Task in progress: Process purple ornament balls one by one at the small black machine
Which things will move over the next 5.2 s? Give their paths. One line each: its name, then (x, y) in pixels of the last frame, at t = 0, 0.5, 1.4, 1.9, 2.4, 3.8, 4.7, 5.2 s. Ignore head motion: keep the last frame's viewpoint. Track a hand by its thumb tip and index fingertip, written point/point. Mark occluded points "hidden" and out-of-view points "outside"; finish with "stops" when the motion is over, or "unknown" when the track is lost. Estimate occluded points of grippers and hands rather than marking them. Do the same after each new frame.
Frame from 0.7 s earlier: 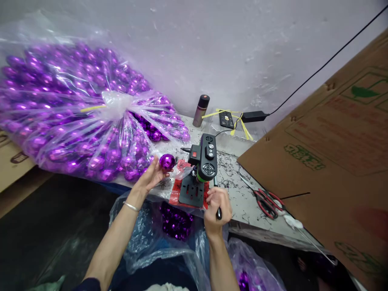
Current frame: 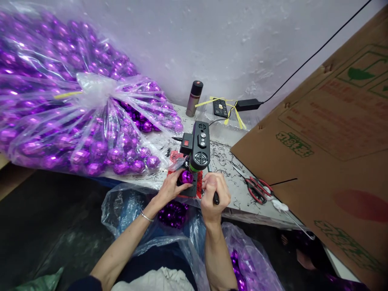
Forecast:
purple ornament ball: (187, 177) (188, 176) (188, 178) (188, 178) (178, 195) hidden hidden hidden
purple ornament ball: hidden hidden hidden hidden hidden (163, 160) (164, 176) (168, 177)
black machine lever handle: (216, 197) (214, 199) (205, 203) (200, 202) (212, 200) stops
left hand: (190, 183)/(186, 170) (191, 182)/(187, 169) (191, 183)/(188, 170) (193, 184)/(189, 170) (181, 205)/(176, 184) (160, 155)/(164, 152) (165, 178)/(163, 170) (170, 177)/(167, 170)
right hand: (210, 179)/(202, 189) (209, 181)/(201, 189) (204, 193)/(195, 196) (203, 193)/(194, 198) (210, 182)/(201, 192) stops

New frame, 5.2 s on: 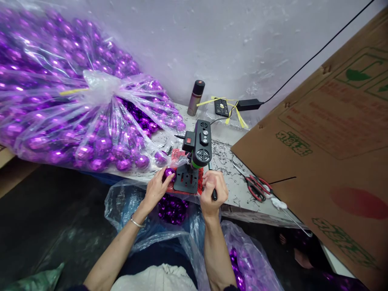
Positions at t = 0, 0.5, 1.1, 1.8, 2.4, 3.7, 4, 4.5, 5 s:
purple ornament ball: (170, 175) (174, 172) (186, 171) (189, 174) (189, 175) hidden hidden hidden hidden
purple ornament ball: (161, 158) (161, 158) (161, 158) (161, 158) (161, 158) (161, 158) (158, 161) (167, 159) (174, 171)
black machine lever handle: (214, 194) (219, 187) (218, 190) (207, 197) (206, 198) (209, 197) stops
left hand: (172, 174)/(169, 167) (178, 173)/(175, 164) (190, 176)/(183, 165) (190, 181)/(188, 168) (190, 181)/(188, 168) (163, 150)/(163, 150) (161, 166)/(160, 158) (172, 158)/(169, 150) (178, 174)/(172, 161)
right hand: (211, 177)/(202, 186) (214, 171)/(206, 181) (213, 174)/(205, 182) (207, 185)/(198, 190) (206, 188)/(197, 192) (208, 183)/(199, 191) stops

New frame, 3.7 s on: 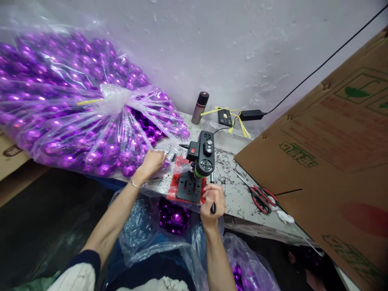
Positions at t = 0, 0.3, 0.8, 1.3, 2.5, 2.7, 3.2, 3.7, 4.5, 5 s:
purple ornament ball: (165, 164) (162, 168) (171, 166) (178, 179) (192, 181) (192, 182) (194, 182) (194, 182) hidden hidden
left hand: (167, 157)/(167, 157) (164, 173)/(164, 164) (176, 166)/(173, 157) (182, 181)/(176, 168) (195, 187)/(192, 174) (196, 186)/(192, 175) (196, 187)/(193, 175) (197, 187)/(193, 175) (180, 221)/(183, 208) (127, 123)/(98, 119)

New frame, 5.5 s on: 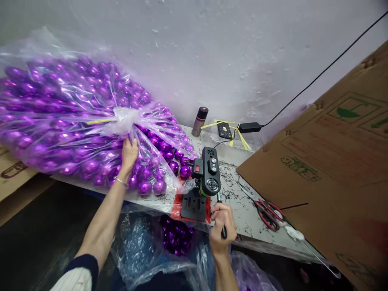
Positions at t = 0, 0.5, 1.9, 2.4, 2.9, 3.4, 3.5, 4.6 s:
large clear bag of purple balls: (98, 128) (106, 130) stops
black machine lever handle: (223, 230) (223, 232) (231, 228) (230, 228) (219, 232) (218, 232) (218, 231) (223, 230)
right hand: (221, 213)/(212, 223) (220, 214)/(212, 223) (226, 207)/(215, 216) (224, 209)/(215, 218) (217, 219)/(208, 222) (217, 219)/(207, 222) (215, 219)/(207, 222) (221, 213)/(211, 222)

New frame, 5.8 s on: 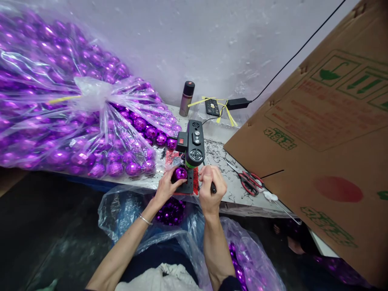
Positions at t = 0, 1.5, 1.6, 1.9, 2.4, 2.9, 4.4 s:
black machine lever handle: (213, 187) (202, 198) (201, 198) (202, 196) (204, 195) (204, 195) (201, 197)
left hand: (184, 179)/(179, 166) (187, 180)/(182, 168) (187, 180)/(182, 168) (187, 179)/(183, 167) (170, 157)/(170, 150) unknown
right hand: (207, 171)/(199, 182) (201, 188)/(193, 191) (200, 188)/(193, 192) (201, 184)/(194, 191) (202, 182)/(193, 191) (201, 182)/(193, 191) (200, 186)/(192, 190)

